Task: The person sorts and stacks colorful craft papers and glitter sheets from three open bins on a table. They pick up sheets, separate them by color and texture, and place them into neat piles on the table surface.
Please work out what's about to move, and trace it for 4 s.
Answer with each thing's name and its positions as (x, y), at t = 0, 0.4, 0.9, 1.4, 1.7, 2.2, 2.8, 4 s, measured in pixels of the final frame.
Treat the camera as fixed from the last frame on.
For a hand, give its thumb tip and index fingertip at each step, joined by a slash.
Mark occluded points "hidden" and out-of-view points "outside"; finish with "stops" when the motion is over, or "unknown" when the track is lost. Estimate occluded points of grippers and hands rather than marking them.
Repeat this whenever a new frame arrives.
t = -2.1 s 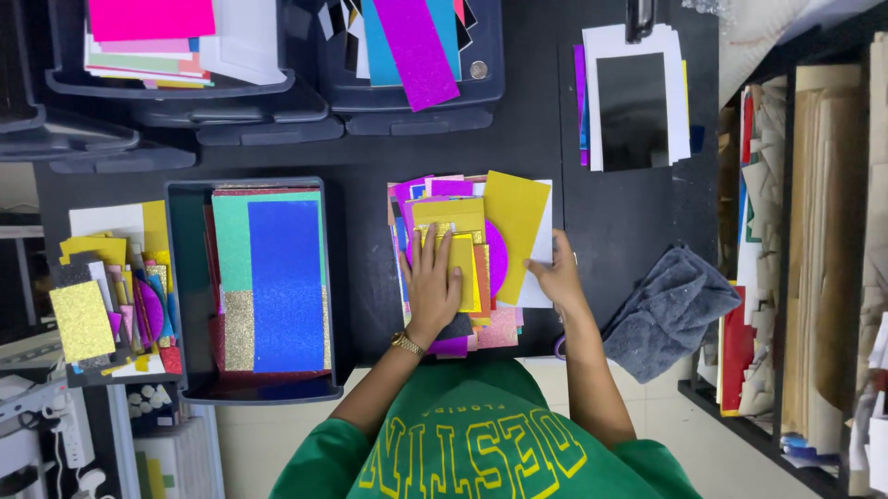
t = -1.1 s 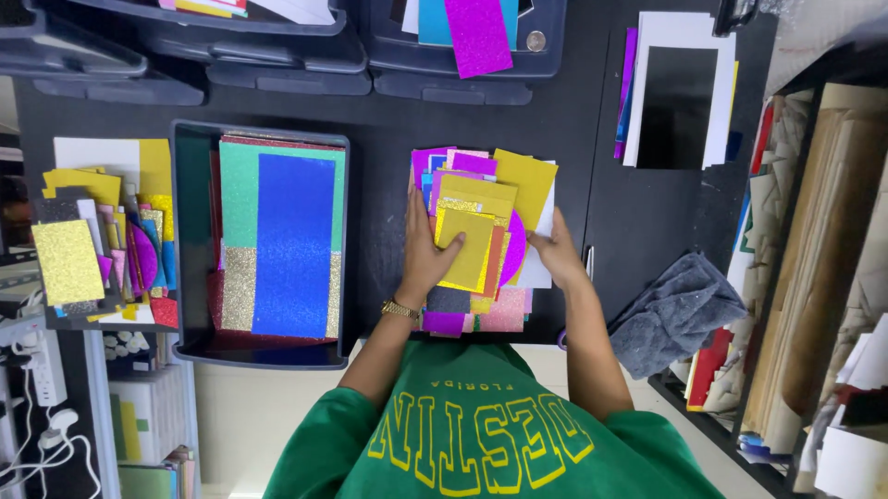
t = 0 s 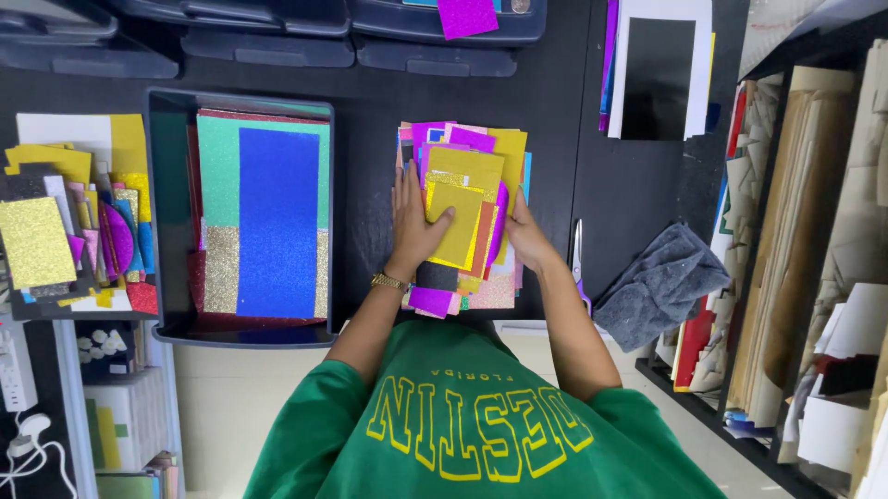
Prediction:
long blue glitter sheet: (277, 223) (277, 223) (277, 223) (279, 220) (291, 223) (29, 231) (523, 262) (640, 174)
left hand: (453, 212)/(414, 164) (448, 210)/(412, 166) (443, 210)/(406, 165) (279, 224)/(209, 206) (279, 250)/(216, 227) outside (201, 263)/(207, 222) (400, 242)/(403, 217)
right hand: (491, 215)/(502, 175) (523, 195)/(510, 178) (490, 208)/(511, 185) (532, 207)/(553, 193) (471, 205)/(492, 188) (206, 271)/(197, 245) (517, 306)/(546, 299) (624, 217)/(662, 213)

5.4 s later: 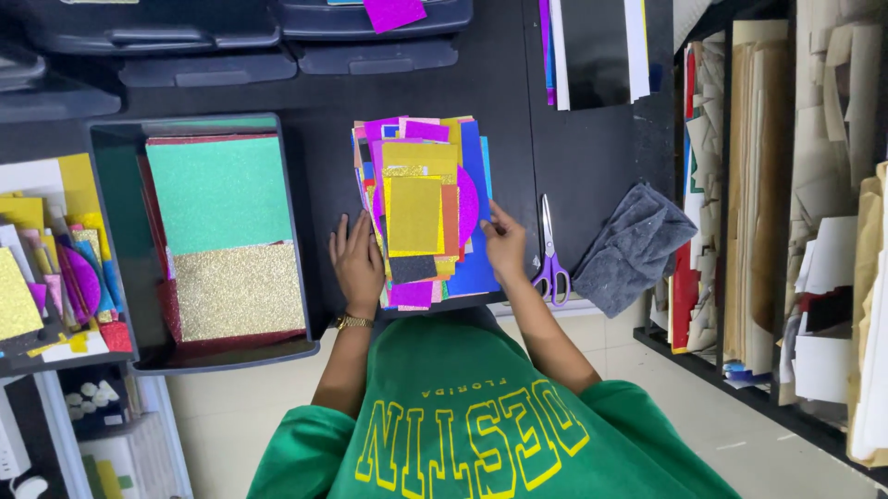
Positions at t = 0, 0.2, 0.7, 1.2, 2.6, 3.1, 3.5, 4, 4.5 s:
long blue glitter sheet: (472, 222) (471, 223) (465, 257) stops
pale gold glitter sheet: (239, 291) (239, 291) (239, 291) (242, 298) (130, 227) outside outside (45, 388) (15, 336)
mint green glitter sheet: (219, 194) (219, 194) (219, 194) (219, 194) (219, 194) (226, 192) (217, 202) (22, 316) (242, 185)
left hand: (373, 236)/(370, 214) (373, 235)/(370, 213) (356, 253)/(347, 224) (229, 285)/(225, 247) (130, 237)/(93, 209) outside outside outside outside
right hand: (483, 222)/(488, 200) (477, 223)/(483, 199) (488, 225)/(489, 210) (495, 255)/(486, 251) (377, 340)/(379, 332) (178, 273)/(173, 213) (163, 239)/(171, 242) (76, 367)/(53, 379) (254, 302)/(261, 297)

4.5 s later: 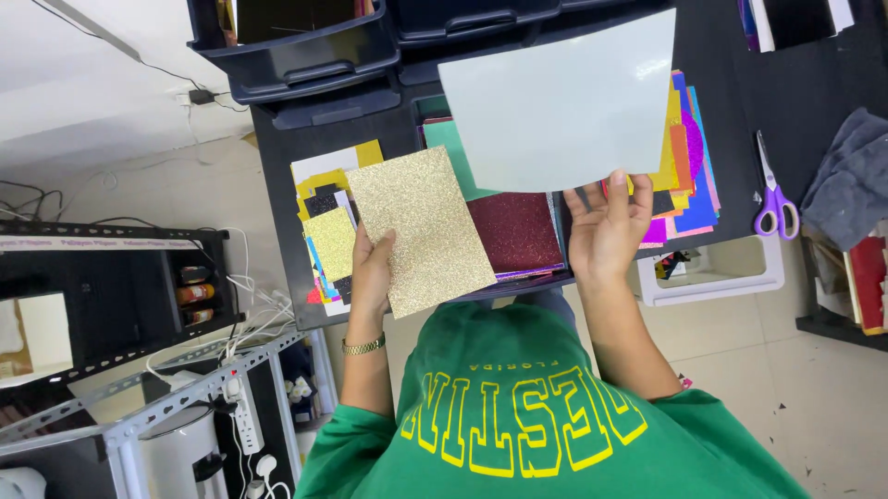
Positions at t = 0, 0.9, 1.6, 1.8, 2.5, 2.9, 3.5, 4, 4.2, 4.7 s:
mint green glitter sheet: (562, 108) (366, 235) (309, 272) (307, 269) (321, 284) (313, 302) (308, 341) (312, 345) (317, 333) (319, 325)
large mint green glitter sheet: (451, 152) (451, 152) (451, 152) (451, 152) (451, 152) (467, 156) (468, 154) (479, 166) (491, 175) (494, 167)
bunch of sheets topped with dark red glitter: (513, 231) (513, 231) (502, 239) (491, 235) (497, 231) stops
left hand: (395, 233)/(373, 206) (344, 247)/(312, 231) (285, 292)/(249, 288) (286, 293)/(250, 288) (300, 309)/(268, 306) (298, 333)/(270, 321) (297, 370)/(269, 364) (299, 370)/(267, 374) (301, 355)/(269, 355) (305, 346)/(273, 347)
right hand: (619, 176)/(624, 171) (484, 225)/(479, 191) (516, 213)/(506, 205) (482, 254)/(467, 213) (466, 259)/(462, 234) (446, 188)/(430, 114) (448, 173)/(431, 118) (464, 152)/(455, 155) (474, 182)/(463, 186) (475, 167)/(465, 167)

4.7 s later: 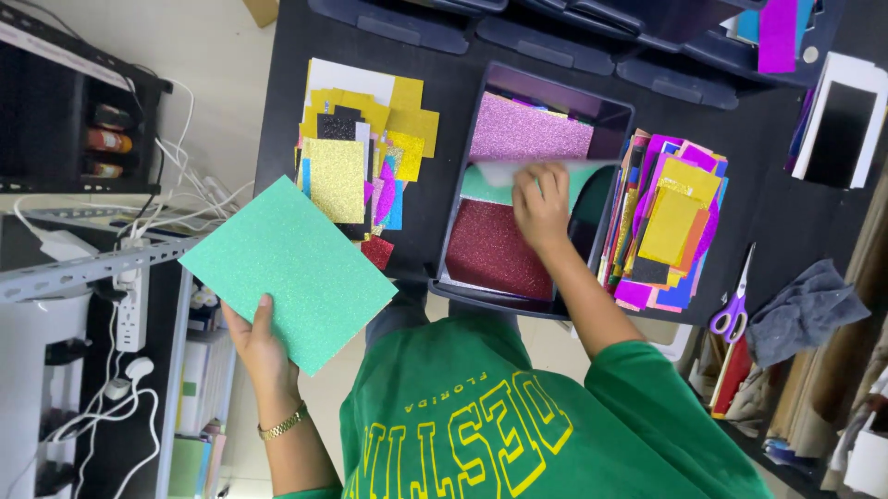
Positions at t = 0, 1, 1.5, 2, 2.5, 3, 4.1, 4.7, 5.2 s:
mint green glitter sheet: (287, 273) (460, 165) (498, 162) (526, 160) (543, 156) (530, 148) stops
large mint green glitter sheet: (534, 180) (520, 161) (520, 161) hidden hidden hidden hidden hidden hidden
bunch of sheets topped with dark red glitter: (499, 249) (499, 249) (499, 249) (499, 249) (499, 249) (499, 249) (499, 249) (499, 249) (501, 223)
left hand: (263, 292)/(222, 278) (443, 171)/(432, 127) unknown
right hand: (524, 177)/(517, 174) (462, 294)/(467, 267) (541, 295)/(542, 288) (533, 294)/(538, 292) (528, 290)/(531, 286) (505, 286)/(513, 261) (565, 311)/(563, 298) (525, 278)/(513, 259) (529, 273)/(530, 266)

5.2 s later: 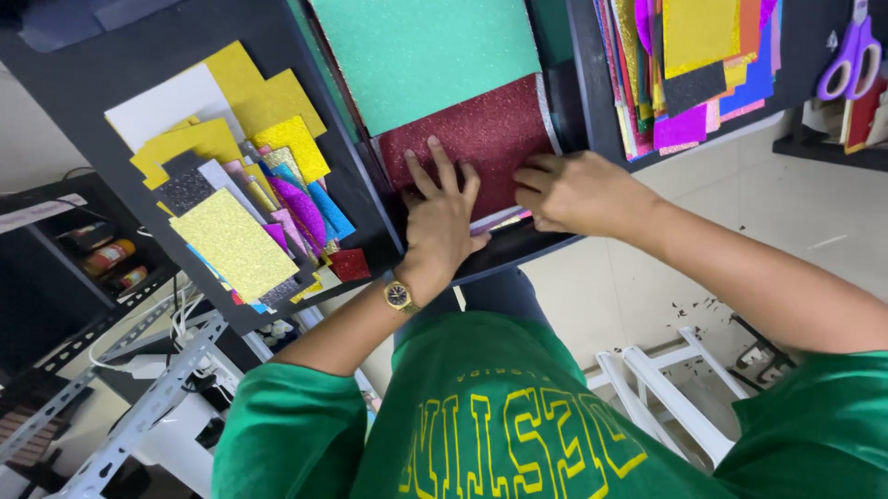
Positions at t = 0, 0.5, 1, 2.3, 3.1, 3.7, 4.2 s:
bunch of sheets topped with dark red glitter: (469, 155) (473, 132) (498, 120) (537, 219) (491, 154) (498, 169) (494, 179)
left hand: (484, 239)/(464, 167) (474, 183)/(464, 165) (478, 166)/(445, 162) (484, 201)/(478, 148) (505, 122)/(524, 95) (529, 161)/(525, 103) (517, 168)/(530, 124)
right hand: (532, 209)/(529, 198) (545, 233)/(547, 225) (505, 225)/(478, 193) (579, 256)/(577, 232) (516, 182)/(519, 162) (570, 209)/(580, 186) (543, 223)/(586, 197)

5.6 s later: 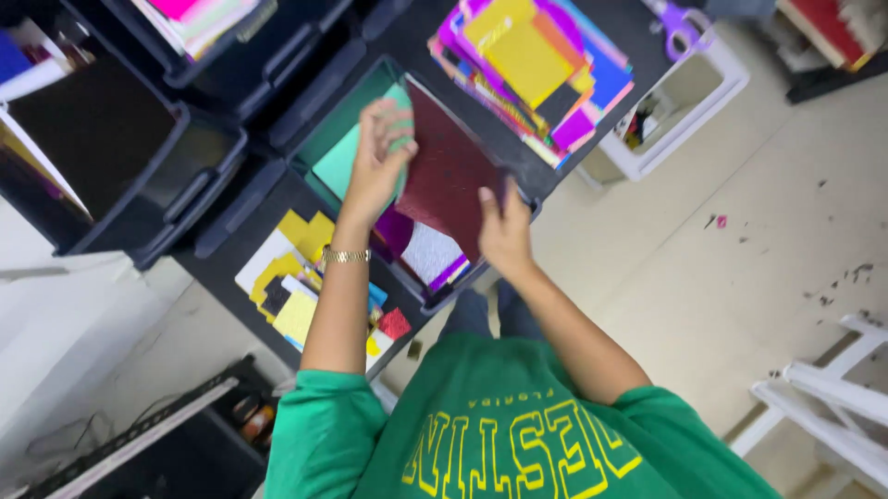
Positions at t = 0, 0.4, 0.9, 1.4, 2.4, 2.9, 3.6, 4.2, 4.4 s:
bunch of sheets topped with dark red glitter: (447, 169) (516, 161) (555, 329) (629, 374) (755, 352) (604, 312) (374, 322) (385, 313) (408, 296)
magenta glitter sheet: (394, 230) (394, 230) (394, 230) (394, 230) (394, 230) (394, 230) (384, 221) (445, 212) (450, 248)
left hand: (413, 149)/(397, 110) (468, 189)/(465, 138) (507, 331)/(512, 289) (564, 394)/(584, 344) (741, 290)/(715, 274) (520, 286)/(514, 270) (361, 359)/(348, 349) (363, 346)/(355, 334) (378, 322)/(372, 298)
right hand: (486, 191)/(492, 169) (552, 157)/(565, 130) (556, 264)/(573, 233) (685, 328)/(691, 329) (842, 304)/(792, 298) (646, 314)/(650, 261) (425, 211)/(432, 164) (546, 194)/(540, 172) (564, 219)/(553, 204)

